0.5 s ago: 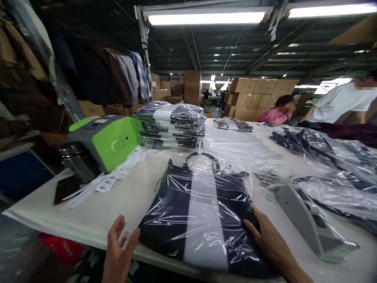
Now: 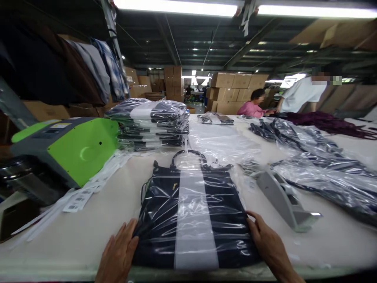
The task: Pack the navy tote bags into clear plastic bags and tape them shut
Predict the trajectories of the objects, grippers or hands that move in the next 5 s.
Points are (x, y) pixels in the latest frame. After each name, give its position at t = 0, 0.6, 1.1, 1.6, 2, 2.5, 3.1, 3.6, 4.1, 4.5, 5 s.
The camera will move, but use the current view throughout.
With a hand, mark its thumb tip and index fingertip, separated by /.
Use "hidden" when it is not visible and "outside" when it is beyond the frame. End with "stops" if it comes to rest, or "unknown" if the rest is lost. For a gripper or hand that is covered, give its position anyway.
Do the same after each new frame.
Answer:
navy tote bag in clear plastic sleeve: (193, 214) (191, 210) (190, 206) (190, 221) (195, 228) (176, 222) (197, 210) (203, 206) (202, 192) (203, 197) (198, 207)
left hand: (134, 240)/(136, 223) (161, 168)/(155, 162) (168, 160)/(165, 161) (148, 167)/(145, 167) outside (134, 215)/(135, 212) (197, 167)/(202, 154) (149, 226)/(148, 204) (163, 191)/(164, 179) (158, 240)/(160, 236) (130, 262)/(130, 269)
right hand: (249, 220)/(245, 214) (234, 170)/(240, 168) (227, 169)/(228, 169) (225, 169)/(227, 172) (228, 171)/(231, 178) (228, 195)/(228, 208) (120, 272)/(121, 276) (255, 228)/(255, 208) (243, 207)/(247, 193) outside outside

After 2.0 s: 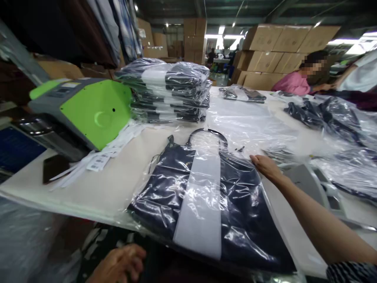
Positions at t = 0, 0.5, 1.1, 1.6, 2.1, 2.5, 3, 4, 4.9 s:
navy tote bag in clear plastic sleeve: (203, 203) (186, 198) (211, 193) (216, 188) (217, 175) (219, 181) (219, 195) (218, 176) (228, 175)
left hand: (134, 243)/(140, 256) (146, 186)/(148, 182) (216, 147)/(224, 133) (160, 197)/(160, 177) (176, 167)/(178, 155) (168, 212)/(170, 208) (138, 236)/(138, 240) (172, 172)/(162, 159) (192, 155)/(191, 160)
right hand: (251, 157)/(253, 164) (249, 184)/(245, 196) (131, 235)/(133, 236) (276, 223)/(279, 202) (265, 199)/(273, 185) outside outside/(159, 253) (205, 217)/(202, 195) (214, 208)/(219, 180)

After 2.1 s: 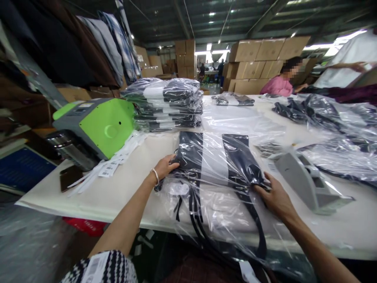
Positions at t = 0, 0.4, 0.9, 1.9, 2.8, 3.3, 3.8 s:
navy tote bag in clear plastic sleeve: (215, 169) (216, 171) (212, 175) (215, 167) (221, 163) (211, 147) (253, 174)
left hand: (177, 165)/(178, 155) (174, 202)/(175, 199) (152, 209)/(152, 214) (174, 170)/(165, 160) (189, 150)/(189, 155) (271, 165)/(259, 162) outside
right hand: (258, 184)/(264, 172) outside/(205, 270) (182, 279)/(169, 229) (207, 207)/(203, 188) (214, 196)/(216, 171) unknown

